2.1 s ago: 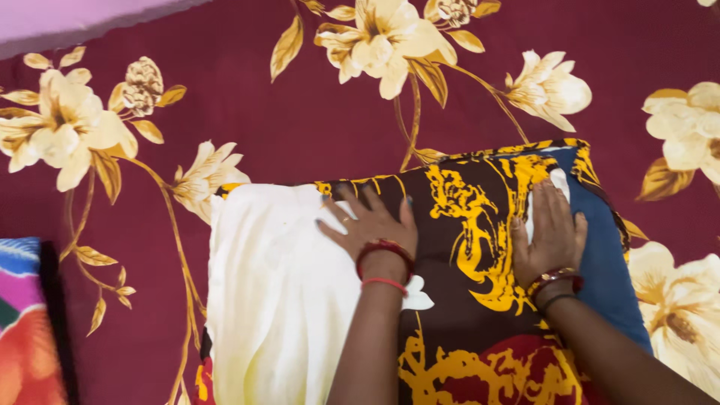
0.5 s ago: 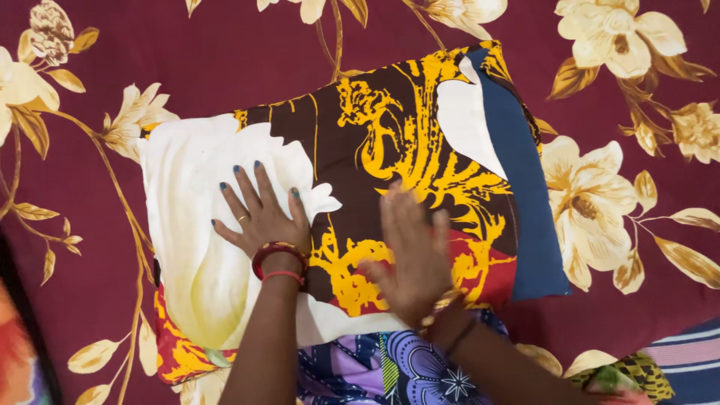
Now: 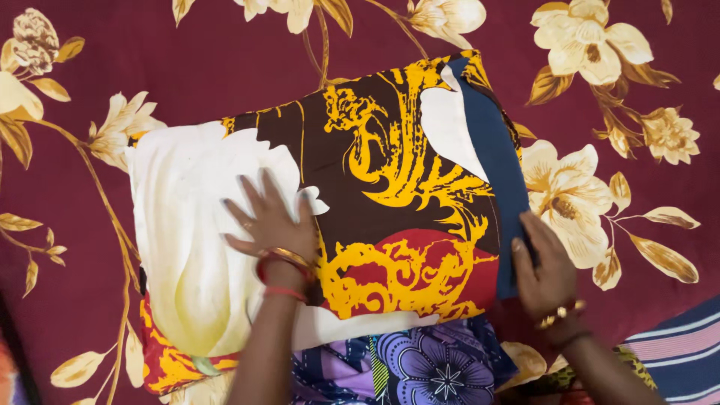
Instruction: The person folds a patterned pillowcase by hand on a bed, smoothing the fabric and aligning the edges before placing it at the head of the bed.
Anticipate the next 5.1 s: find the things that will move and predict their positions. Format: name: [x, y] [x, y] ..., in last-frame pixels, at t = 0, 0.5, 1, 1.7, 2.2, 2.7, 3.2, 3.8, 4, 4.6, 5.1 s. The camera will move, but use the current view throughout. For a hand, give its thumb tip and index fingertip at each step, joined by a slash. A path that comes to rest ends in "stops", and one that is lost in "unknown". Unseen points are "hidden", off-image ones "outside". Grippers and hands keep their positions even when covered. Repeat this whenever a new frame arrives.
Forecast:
pillow in patterned floral pillowcase: [326, 219] [325, 216] [328, 216] [329, 214] [329, 214] [329, 214] [329, 214] [329, 214] [329, 214] [336, 221] [343, 223]
left hand: [307, 198]/[268, 168] [363, 211]/[332, 177] [361, 210]/[331, 177] [360, 218]/[330, 185] [360, 217]/[330, 183] [359, 215]/[330, 182] [359, 216]/[331, 182] [364, 218]/[334, 182] [363, 220]/[333, 186] [278, 268]/[254, 235] [235, 278]/[221, 246]
right hand: [515, 242]/[527, 212] [514, 280]/[530, 280] [481, 216]/[482, 215] [492, 146]/[505, 135] [453, 149]/[492, 107] [473, 109]/[488, 103] [437, 95]/[460, 64] [420, 191]/[460, 140] [411, 229]/[439, 170] [476, 282]/[483, 270] [524, 239]/[521, 241]

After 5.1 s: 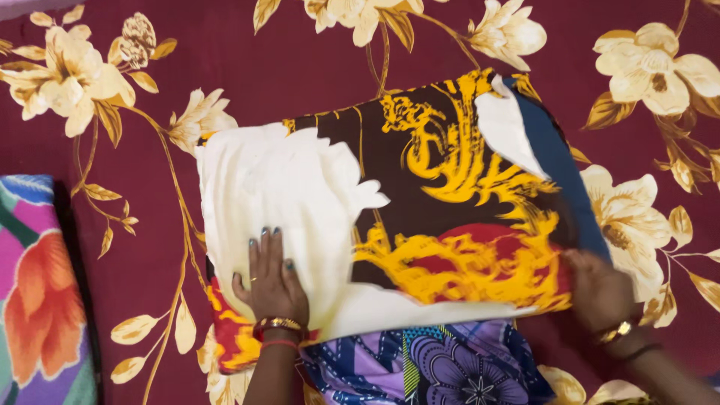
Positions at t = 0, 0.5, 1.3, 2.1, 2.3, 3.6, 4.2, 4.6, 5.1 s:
pillow in patterned floral pillowcase: [391, 219] [401, 208] stops
left hand: [290, 259]/[279, 228] [296, 265]/[283, 230] [382, 196]/[350, 167] [374, 198]/[345, 168] [372, 198]/[344, 168] [303, 183]/[272, 156] stops
right hand: [570, 253]/[566, 256] [504, 260]/[531, 210] [422, 242]/[437, 187] [508, 186]/[538, 145] [501, 179]/[540, 132] [412, 190]/[417, 155] [392, 160]/[404, 124] [332, 190]/[339, 147] [403, 139]/[428, 104]

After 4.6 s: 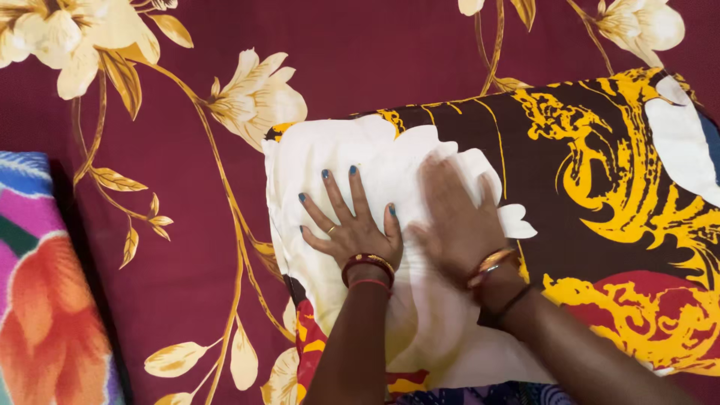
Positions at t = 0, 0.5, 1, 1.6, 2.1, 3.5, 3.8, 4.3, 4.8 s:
left hand: [389, 210]/[351, 170] [388, 211]/[350, 170] [391, 211]/[353, 168] [447, 166]/[411, 134] [501, 190]/[470, 143] [468, 196]/[449, 154] [471, 192]/[450, 150] [474, 185]/[458, 138] [479, 179]/[461, 135]
right hand: [426, 224]/[440, 170] [522, 164]/[562, 122] [526, 160]/[564, 117] [526, 166]/[560, 123] [525, 161]/[560, 118] [576, 90]/[601, 56] [532, 130]/[552, 82] [569, 113]/[597, 61] [569, 147]/[604, 83]

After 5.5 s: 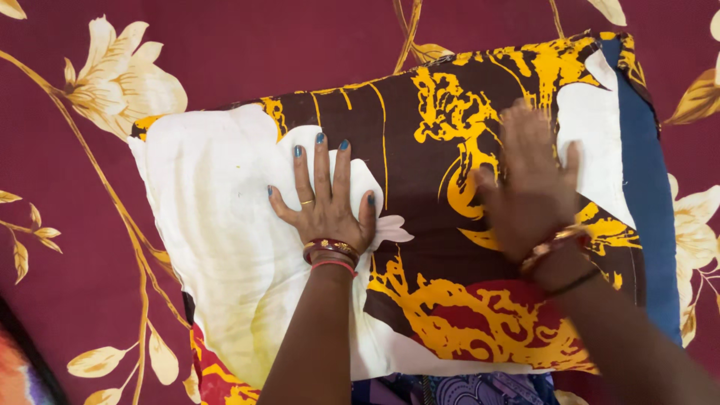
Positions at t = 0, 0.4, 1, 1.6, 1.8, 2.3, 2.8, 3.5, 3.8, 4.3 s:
pillow in patterned floral pillowcase: [411, 227] [411, 227] [402, 231] [416, 241] [422, 244] [405, 102] [351, 137] [342, 148] [345, 143] [343, 141]
left hand: [369, 189]/[345, 146] [365, 192]/[343, 146] [364, 186]/[342, 139] [180, 207]/[167, 201] [199, 208]/[181, 211] [94, 130]/[79, 113] [139, 196]/[97, 147] [329, 183]/[257, 79] [334, 184]/[260, 87] [338, 185]/[259, 94]
right hand: [476, 175]/[512, 113] [451, 215]/[476, 146] [564, 156]/[632, 134] [655, 160]/[632, 173] [649, 154]/[624, 180] [645, 135]/[628, 147] [619, 179]/[603, 158] [584, 135]/[605, 132] [621, 46]/[581, 73] outside/[551, 13]

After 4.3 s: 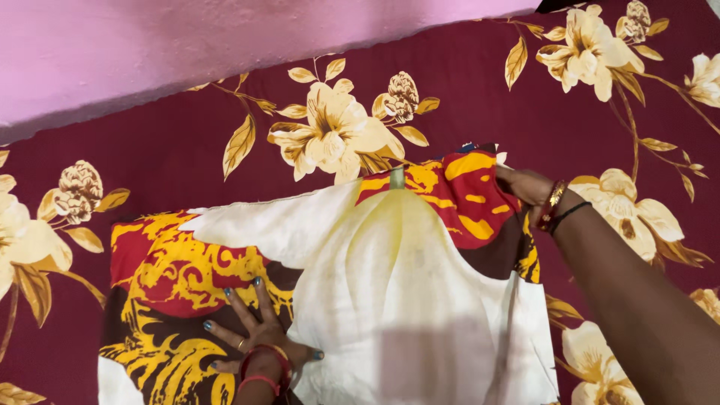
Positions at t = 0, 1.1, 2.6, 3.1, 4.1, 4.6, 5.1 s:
pillow in patterned floral pillowcase: [326, 309] [322, 316] [307, 316] [314, 310] [313, 327] [323, 315] [321, 348]
left hand: [323, 354]/[258, 281] [309, 348]/[256, 284] [314, 348]/[249, 278] [311, 351]/[242, 277] [245, 382]/[209, 338] [164, 352]/[96, 355] [125, 395]/[129, 375]
right hand: [484, 191]/[476, 197] [499, 210]/[488, 215] [505, 330]/[532, 306] outside [414, 353]/[439, 309] [484, 301]/[499, 286] [499, 329]/[505, 307]

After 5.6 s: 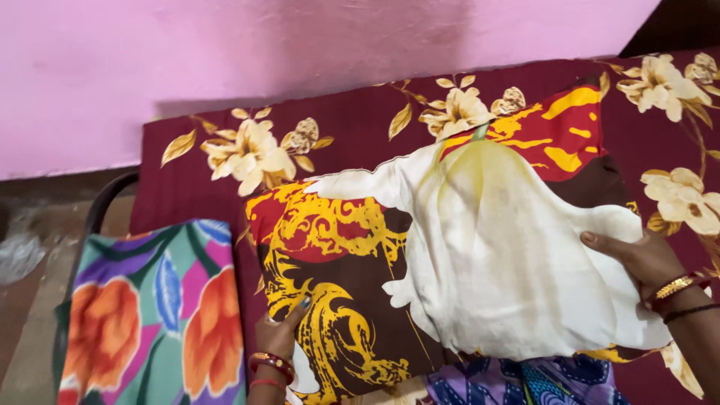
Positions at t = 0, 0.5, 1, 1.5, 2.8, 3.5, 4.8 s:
pillow in patterned floral pillowcase: [450, 256] [418, 290] [279, 201] [177, 144] [189, 159] [193, 171] [193, 171]
left hand: [306, 304]/[297, 297] [273, 355]/[256, 341] [222, 284]/[213, 280] [219, 244]/[215, 245] [171, 193]/[126, 183] [212, 193]/[171, 168] [203, 205]/[178, 183]
right hand: [585, 240]/[588, 230] [556, 239]/[561, 226] [352, 112]/[370, 79] [175, 20]/outside [244, 198]/[283, 183] [250, 171]/[275, 144] [244, 243]/[276, 219]

